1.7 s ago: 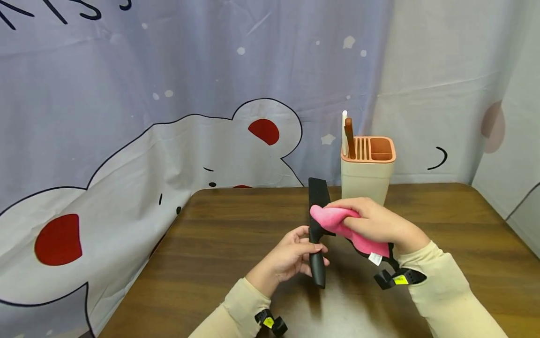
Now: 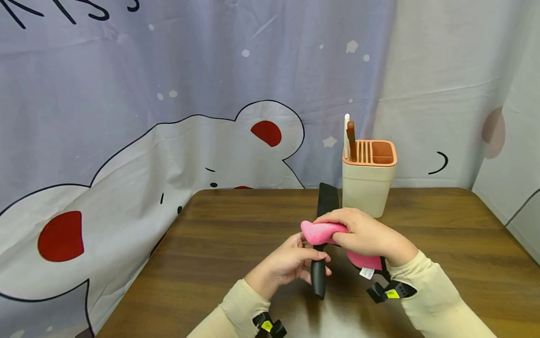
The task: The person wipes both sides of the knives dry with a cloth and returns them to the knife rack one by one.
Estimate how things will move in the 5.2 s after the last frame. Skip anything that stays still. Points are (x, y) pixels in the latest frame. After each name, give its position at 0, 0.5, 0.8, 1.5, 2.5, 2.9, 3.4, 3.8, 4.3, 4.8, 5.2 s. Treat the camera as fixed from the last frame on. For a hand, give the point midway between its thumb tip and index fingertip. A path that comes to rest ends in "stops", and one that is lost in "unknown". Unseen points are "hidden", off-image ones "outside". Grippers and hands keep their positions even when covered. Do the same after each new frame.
black kitchen knife: (325, 231) (329, 235) (338, 242) (331, 239) (335, 240) (343, 250) (333, 240) (322, 227) (312, 218) (310, 216) (305, 214)
pink cloth: (339, 240) (356, 228) (368, 203) (344, 230) (373, 215) (357, 208) (343, 223) (333, 235) (324, 233) (322, 236) (320, 242)
left hand: (326, 246) (326, 251) (333, 259) (326, 253) (330, 257) (337, 264) (331, 254) (323, 238) (316, 231) (312, 229) (310, 226)
right hand: (323, 228) (341, 212) (357, 189) (329, 219) (358, 196) (349, 196) (329, 212) (319, 222) (311, 222) (310, 225) (311, 233)

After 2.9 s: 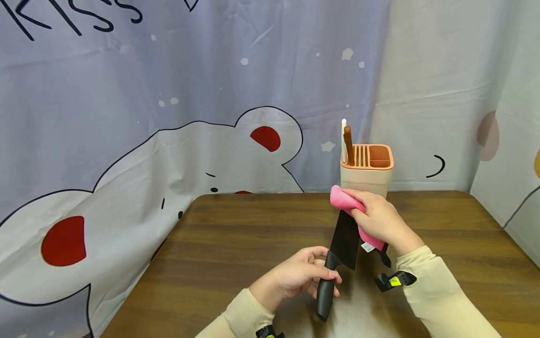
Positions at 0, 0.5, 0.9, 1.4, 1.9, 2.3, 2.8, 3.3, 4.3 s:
black kitchen knife: (341, 252) (332, 242) (321, 230) (311, 221) (308, 219) (304, 217) (299, 217) (309, 220) (303, 217)
pink cloth: (355, 210) (341, 225) (332, 237) (322, 236) (320, 238) (318, 244) (329, 258) (336, 222) (325, 250)
left hand: (336, 266) (329, 256) (322, 241) (315, 233) (311, 231) (308, 229) (302, 226) (311, 229) (307, 230)
right hand: (347, 199) (328, 215) (318, 225) (310, 224) (309, 228) (310, 235) (315, 246) (323, 209) (311, 239)

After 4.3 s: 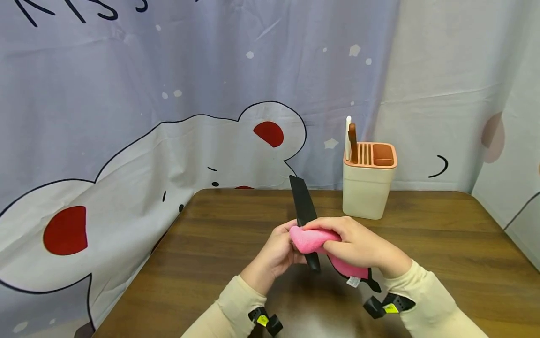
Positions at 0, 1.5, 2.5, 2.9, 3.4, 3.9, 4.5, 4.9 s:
black kitchen knife: (305, 214) (310, 206) (292, 207) (291, 206) (289, 206) (288, 212) (301, 216) (323, 230)
pink cloth: (327, 247) (321, 232) (319, 265) (325, 256) (329, 252) (332, 250) (346, 229) (357, 206)
left hand: (309, 226) (309, 227) (288, 214) (283, 217) (288, 217) (294, 226) (307, 234) (329, 250)
right hand: (313, 235) (311, 223) (303, 253) (309, 244) (314, 239) (316, 236) (333, 211) (353, 188)

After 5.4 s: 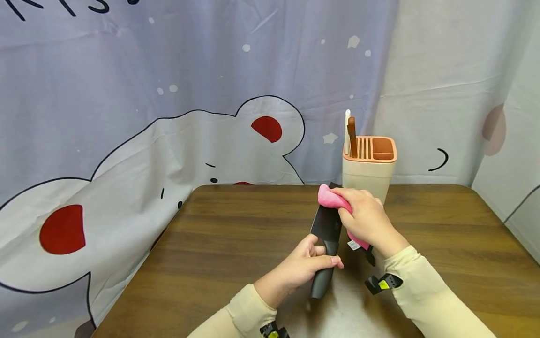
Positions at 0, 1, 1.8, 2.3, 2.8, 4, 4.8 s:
pink cloth: (342, 207) (342, 229) (353, 208) (338, 228) (335, 241) (342, 210) (332, 239)
right hand: (334, 198) (327, 213) (344, 194) (322, 214) (317, 227) (333, 198) (319, 225)

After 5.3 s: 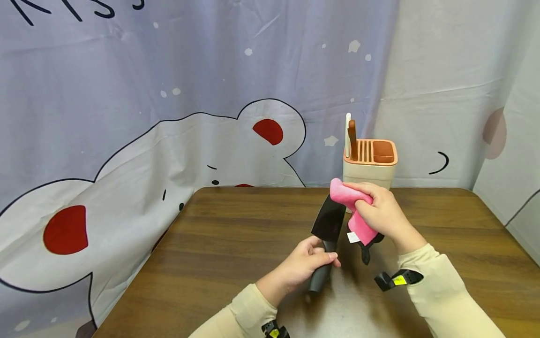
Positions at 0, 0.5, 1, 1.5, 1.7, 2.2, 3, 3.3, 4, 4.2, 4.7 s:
black kitchen knife: (327, 232) (333, 238) (326, 234) (318, 227) (309, 219) (299, 213) (291, 211) stops
pink cloth: (355, 207) (350, 213) (335, 234) (335, 232) (337, 226) (321, 239) (320, 261) (329, 241) (320, 246) (319, 253) (324, 259)
left hand: (334, 250) (338, 256) (332, 249) (323, 235) (315, 228) (305, 224) (297, 219) (301, 219) (300, 224) (298, 220) (299, 219)
right hand: (348, 193) (342, 199) (322, 220) (322, 217) (324, 212) (308, 226) (307, 247) (314, 225) (306, 232) (305, 240) (310, 244)

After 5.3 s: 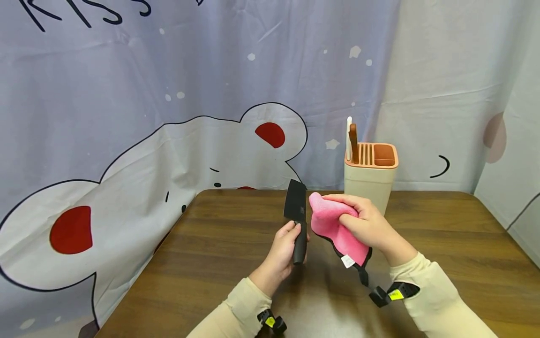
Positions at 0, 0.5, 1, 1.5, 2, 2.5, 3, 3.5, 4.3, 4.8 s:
black kitchen knife: (296, 214) (298, 213) (292, 212) (291, 212) (291, 210) (290, 210) (294, 214) (298, 216) (299, 209) (298, 197)
pink cloth: (337, 226) (318, 240) (314, 255) (315, 262) (320, 264) (335, 253) (392, 253) (405, 248) (412, 253) (417, 250)
left hand: (303, 225) (305, 225) (299, 224) (300, 227) (300, 227) (301, 224) (304, 229) (308, 235) (298, 226) (284, 211)
right hand: (329, 209) (308, 230) (302, 244) (302, 249) (306, 251) (322, 238) (375, 239) (395, 238) (388, 237) (394, 189)

